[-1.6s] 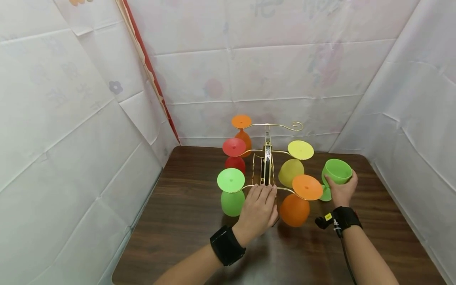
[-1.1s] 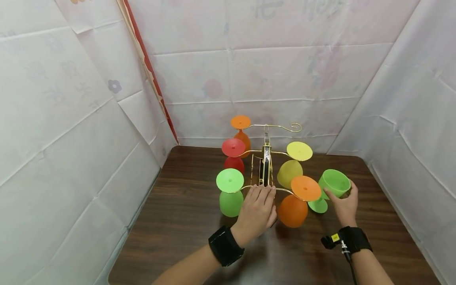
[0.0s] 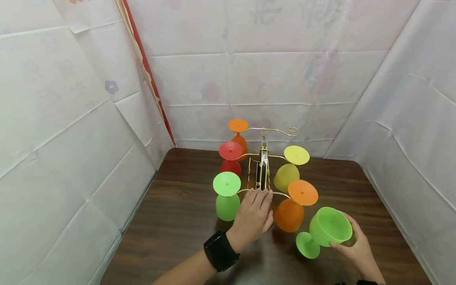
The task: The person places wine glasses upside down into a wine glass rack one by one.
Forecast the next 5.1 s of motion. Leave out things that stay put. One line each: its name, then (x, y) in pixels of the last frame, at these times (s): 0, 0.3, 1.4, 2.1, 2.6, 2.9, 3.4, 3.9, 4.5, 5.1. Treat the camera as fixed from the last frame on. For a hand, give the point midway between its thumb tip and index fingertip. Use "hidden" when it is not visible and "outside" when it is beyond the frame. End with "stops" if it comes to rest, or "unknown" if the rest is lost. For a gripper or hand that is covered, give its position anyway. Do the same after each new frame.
green plastic wine glass: (326, 230) (325, 237) (281, 238) (274, 242) (277, 257) (275, 254) (274, 248) (275, 242) (273, 234) (287, 235)
left hand: (266, 202) (266, 202) (267, 240) (266, 243) (281, 277) (282, 275) (281, 279) (261, 245) (266, 235) (278, 242)
right hand: (330, 228) (329, 236) (284, 237) (284, 237) (276, 239) (271, 246) (270, 241) (275, 232) (274, 235) (285, 242)

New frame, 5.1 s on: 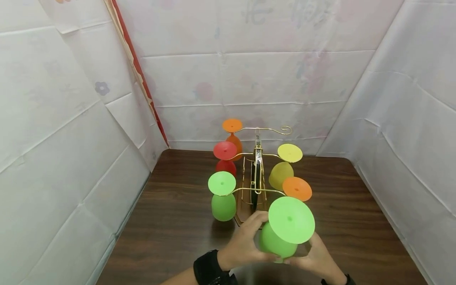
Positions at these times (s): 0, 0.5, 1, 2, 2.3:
green plastic wine glass: (283, 232) (296, 234) (331, 224) (334, 181) (318, 166)
left hand: (274, 239) (277, 229) (261, 204) (262, 200) (262, 200)
right hand: (281, 239) (292, 243) (327, 232) (329, 191) (316, 174)

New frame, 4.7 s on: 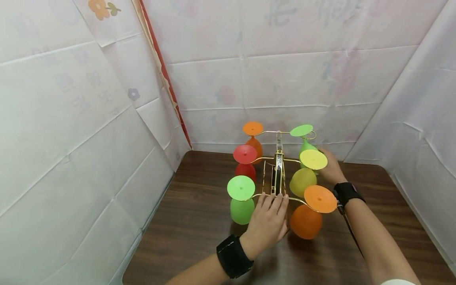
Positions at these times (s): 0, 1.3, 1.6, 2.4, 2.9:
right hand: (305, 157) (314, 156) (314, 156) (309, 158) (298, 151)

